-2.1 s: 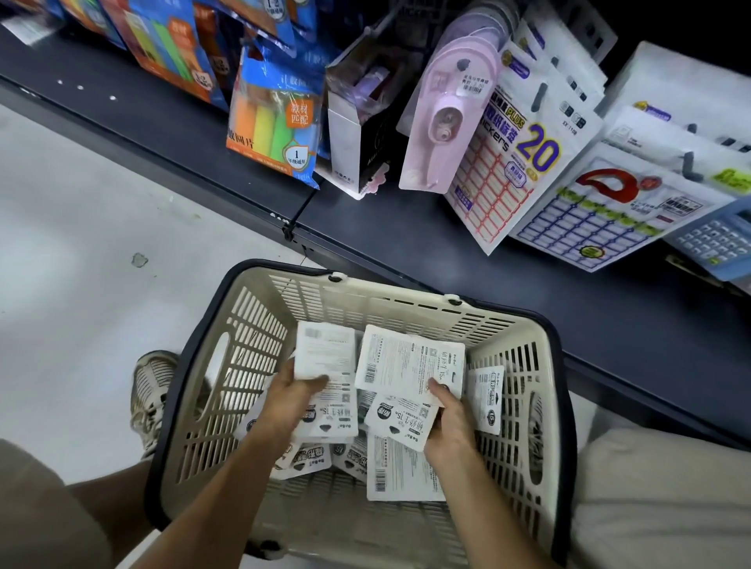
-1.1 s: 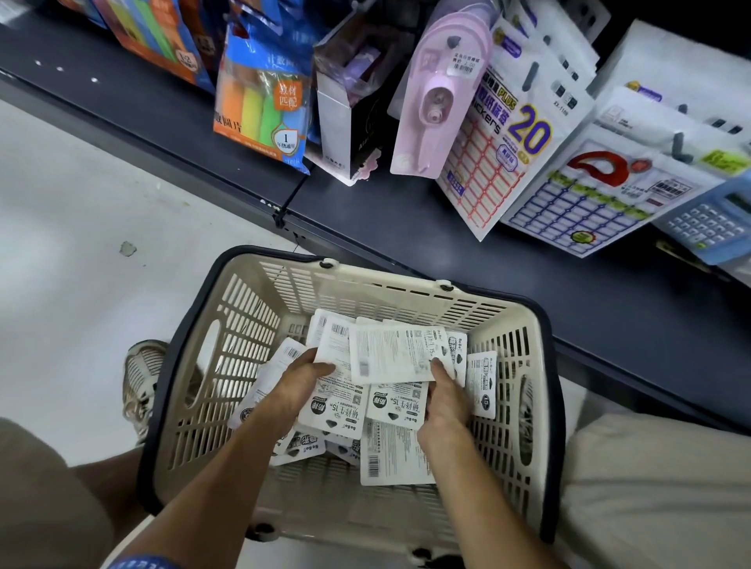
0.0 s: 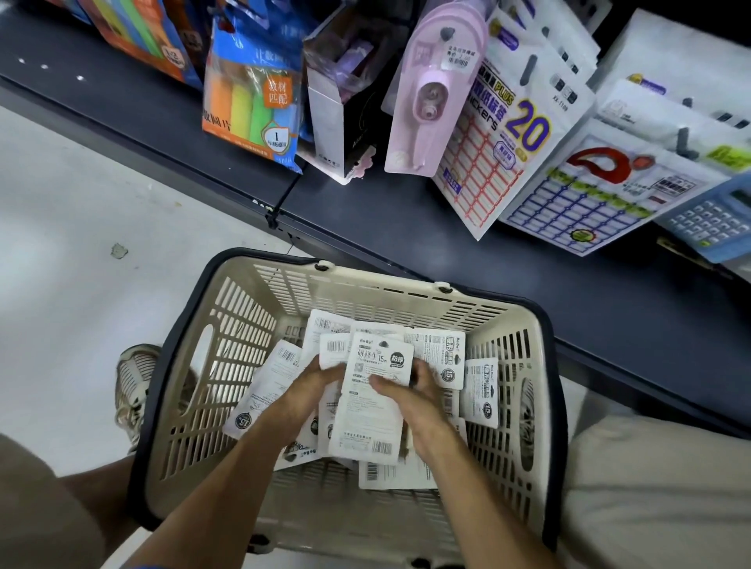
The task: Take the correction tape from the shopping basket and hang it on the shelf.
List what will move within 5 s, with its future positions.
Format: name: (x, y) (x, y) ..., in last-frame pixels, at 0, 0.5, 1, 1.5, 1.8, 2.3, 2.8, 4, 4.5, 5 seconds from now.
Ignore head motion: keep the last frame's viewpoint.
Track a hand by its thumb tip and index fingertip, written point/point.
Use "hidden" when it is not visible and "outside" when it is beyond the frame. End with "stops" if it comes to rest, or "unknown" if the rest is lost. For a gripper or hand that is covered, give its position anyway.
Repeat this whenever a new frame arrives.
white correction tape pack: hidden hidden (381, 246) (413, 188) (461, 101) hidden hidden hidden hidden hidden
white correction tape pack: (371, 397) (372, 417) (384, 348) hidden hidden hidden hidden hidden hidden hidden
left hand: (360, 361)/(356, 350) (374, 409)/(363, 365) (355, 417)/(319, 145) unknown
right hand: (366, 387)/(391, 364) (361, 405)/(378, 365) (426, 378)/(405, 225) unknown

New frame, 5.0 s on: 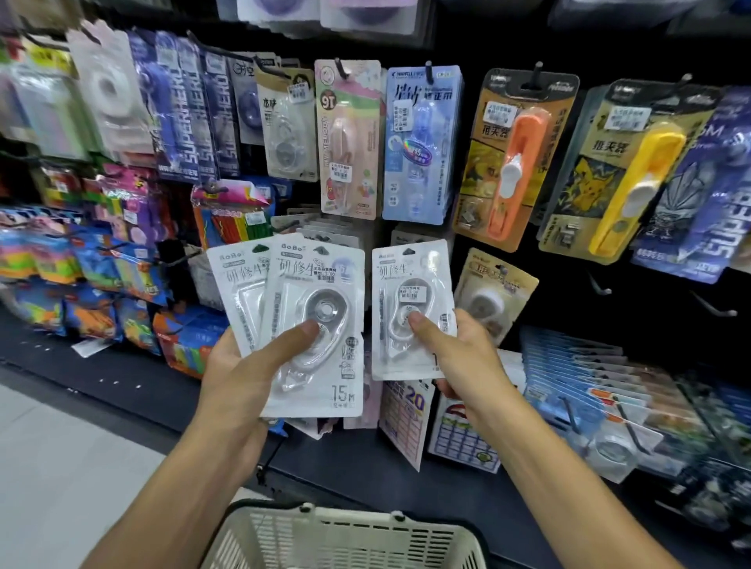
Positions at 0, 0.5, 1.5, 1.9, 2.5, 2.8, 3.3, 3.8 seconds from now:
white correction tape pack: (412, 311) (416, 288) hidden hidden hidden hidden hidden hidden
white correction tape pack: (315, 328) (340, 341) (413, 288) (413, 288) hidden hidden hidden hidden
white correction tape pack: (243, 299) (275, 309) (323, 335) (402, 325) (415, 307) (412, 313) (409, 302) (395, 285)
white correction tape pack: hidden hidden hidden (313, 337) (309, 328) (321, 321) (322, 322) (352, 372)
left hand: (319, 340)/(299, 303) (322, 322)/(317, 308) (336, 333)/(332, 320) (317, 337)/(315, 316) (303, 351)/(305, 295) (314, 344)/(286, 277) (307, 338)/(293, 302) (343, 359)/(349, 346)
right hand: (414, 308)/(416, 305) (372, 345)/(372, 359) (378, 354)/(389, 340) (418, 316)/(418, 329) (436, 304)/(435, 305) (438, 311)/(438, 313) (433, 341)/(455, 301) (376, 390)/(382, 323)

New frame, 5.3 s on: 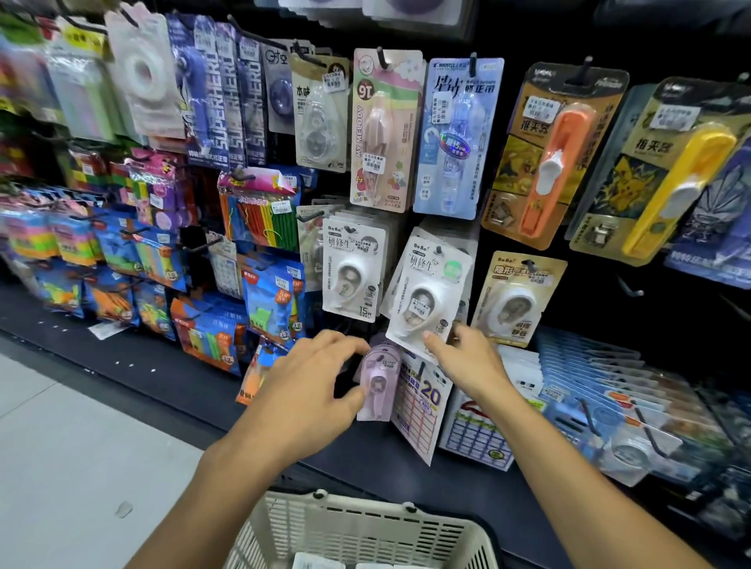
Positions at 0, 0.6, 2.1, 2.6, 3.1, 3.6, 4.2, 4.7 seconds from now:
white correction tape pack: (427, 296) (439, 283) stops
yellow correction tape pack: hidden hidden hidden hidden hidden (336, 510) (482, 329) (537, 333)
yellow correction tape pack: hidden hidden hidden hidden hidden (304, 527) (394, 318) (413, 314)
white correction tape pack: hidden hidden outside outside outside (300, 559) (404, 419) (409, 401)
left hand: (367, 383)/(371, 340) outside outside outside outside (320, 487)/(301, 430) (423, 347)/(398, 301) (446, 336)/(408, 298)
right hand: (423, 330)/(435, 335) outside outside outside outside (339, 503)/(326, 474) (491, 333)/(475, 321) (545, 321)/(548, 336)

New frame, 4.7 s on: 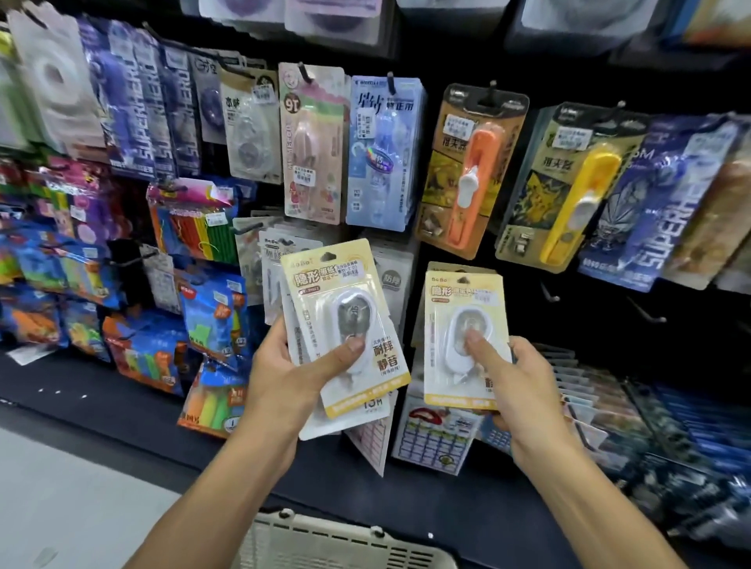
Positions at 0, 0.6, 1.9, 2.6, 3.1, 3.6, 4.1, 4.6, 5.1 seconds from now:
yellow correction tape pack: (346, 326) (431, 318) (457, 311) stops
white correction tape pack: (334, 417) (333, 370) (318, 363) (193, 292) (170, 285) (289, 290) stops
left hand: (368, 349)/(336, 311) (349, 353)/(342, 322) (337, 343)/(336, 324) (178, 315)/(182, 309) (178, 351)/(180, 345) (173, 391)/(148, 364) outside outside outside
right hand: (471, 329)/(477, 343) (439, 351)/(443, 349) (370, 400)/(385, 349) (264, 316)/(264, 307) (267, 307)/(263, 301) (285, 440)/(297, 424) outside outside outside

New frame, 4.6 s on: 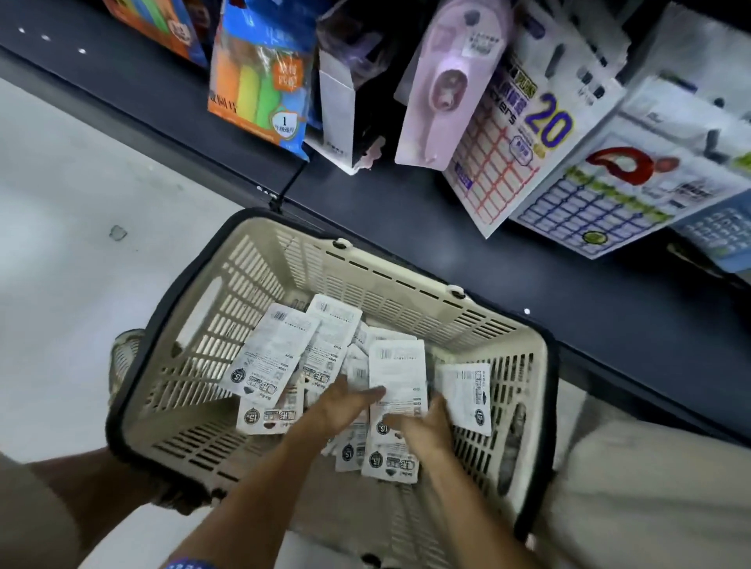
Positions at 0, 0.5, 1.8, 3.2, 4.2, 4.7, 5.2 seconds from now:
yellow correction tape pack: (354, 422) (345, 445) outside outside outside outside outside
left hand: (385, 393)/(356, 382) (386, 410)/(386, 396) unknown
right hand: (381, 421)/(414, 396) (394, 420)/(379, 378) unknown

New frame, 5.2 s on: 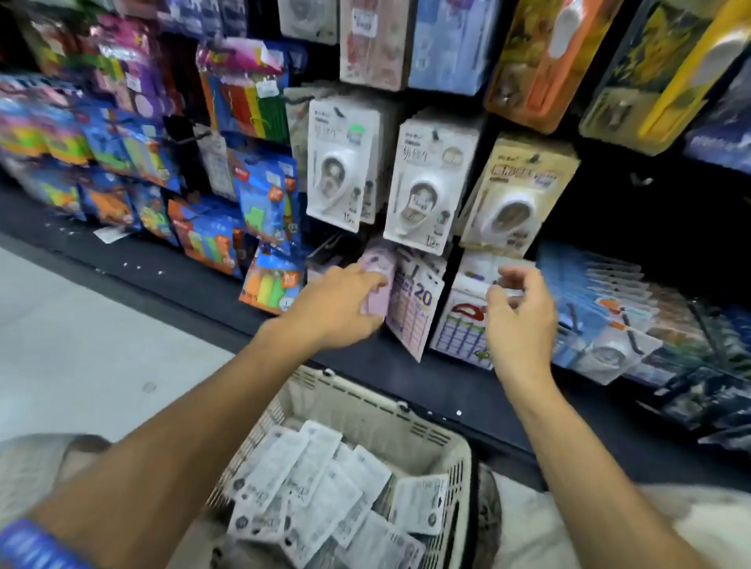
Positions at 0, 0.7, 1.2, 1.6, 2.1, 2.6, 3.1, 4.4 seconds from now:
bunch of yellow correction tape packs: (299, 475) (295, 445) (316, 450) (318, 451) (328, 488) (359, 475) (351, 513) (441, 143)
left hand: (381, 314)/(385, 276) (292, 460)/(274, 455) (305, 457)/(278, 441) (313, 466)/(297, 445) (335, 495)/(332, 468) (369, 489)/(346, 452) (372, 470)/(338, 455) (375, 240)/(399, 148)
right hand: (494, 289)/(494, 272) (332, 500)/(338, 505) (325, 468)/(335, 478) (331, 464)/(331, 472) (335, 495)/(336, 481) (354, 471)/(360, 475) (358, 486)/(347, 501) (442, 240)/(428, 213)

